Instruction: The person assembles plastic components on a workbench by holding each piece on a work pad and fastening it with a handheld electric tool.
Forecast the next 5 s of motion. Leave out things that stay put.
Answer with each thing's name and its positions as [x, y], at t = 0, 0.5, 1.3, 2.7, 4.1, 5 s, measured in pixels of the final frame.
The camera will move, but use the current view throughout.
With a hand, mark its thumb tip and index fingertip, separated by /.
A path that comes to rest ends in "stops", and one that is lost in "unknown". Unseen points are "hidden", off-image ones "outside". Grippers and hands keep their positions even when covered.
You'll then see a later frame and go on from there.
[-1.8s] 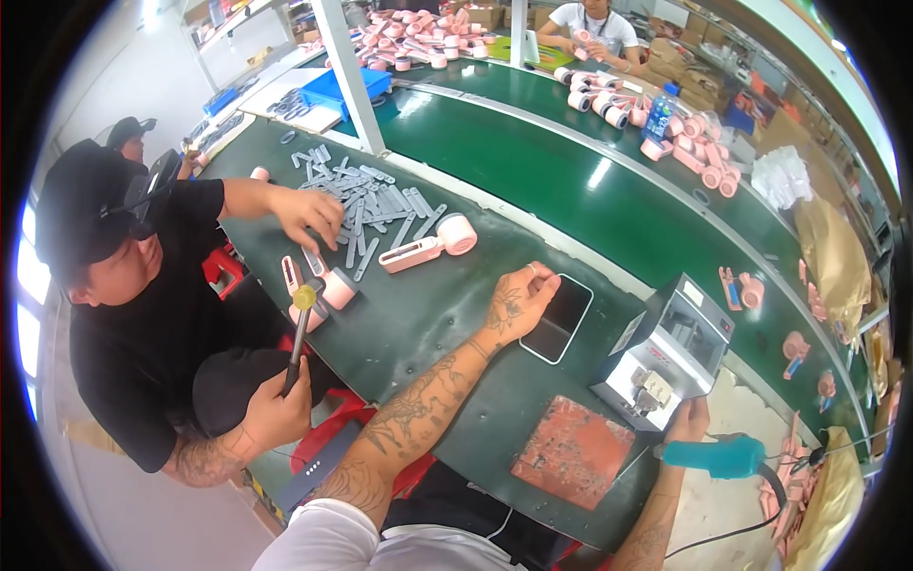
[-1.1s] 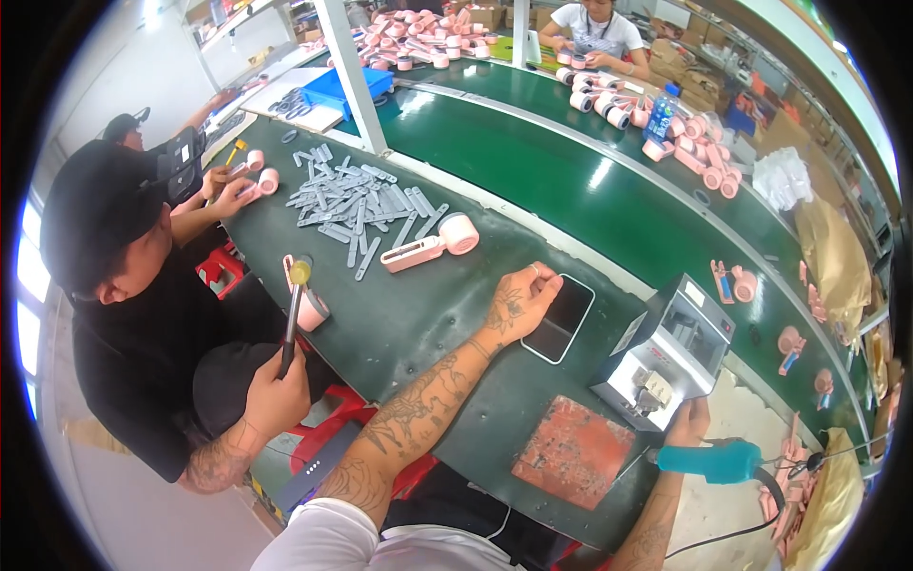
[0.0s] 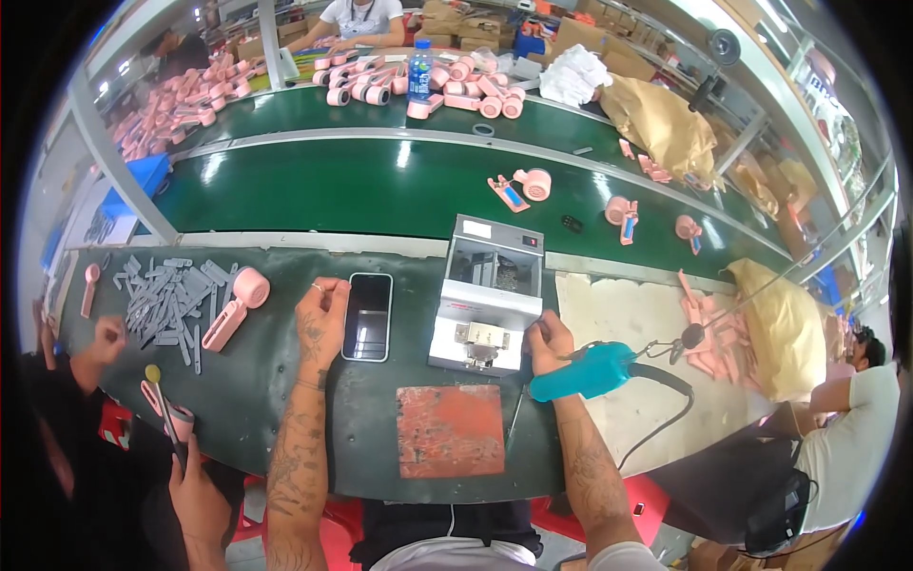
teal electric screwdriver: [585, 374] [585, 374] [585, 374] [585, 374] [601, 442] [592, 331]
pink fan housing with blue battery: [522, 188] [522, 188] [632, 229] [653, 322] [653, 322] hidden
right hand: [529, 322]/[526, 322] [561, 212]/[563, 211] [651, 226]/[642, 218] [642, 266]/[649, 252] [648, 450]/[603, 384] [565, 320]/[570, 314]

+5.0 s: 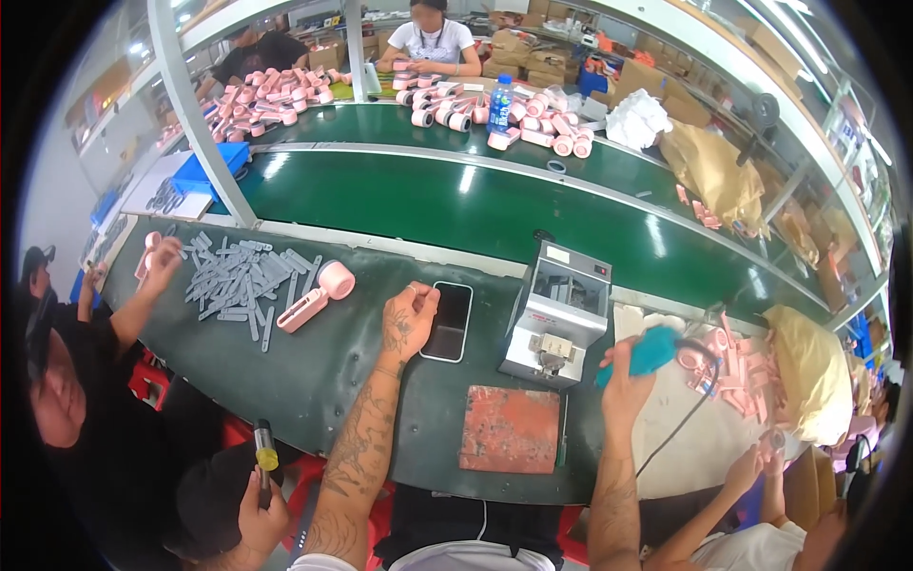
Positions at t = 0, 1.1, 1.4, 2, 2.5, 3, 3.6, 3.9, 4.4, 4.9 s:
teal electric screwdriver: [642, 354] [644, 344] [647, 342] [610, 394] stops
left hand: [435, 292]/[432, 297] [427, 286]/[424, 289] [438, 306]/[434, 307] outside outside [518, 550]/[530, 529] unknown
right hand: [620, 342]/[625, 339] [614, 338]/[615, 332] [620, 337]/[637, 327] [467, 515]/[404, 548] [547, 477]/[500, 515] [518, 509]/[481, 523] [498, 494]/[470, 500] [474, 473]/[450, 474] [457, 462]/[438, 461] [461, 459]/[447, 457]

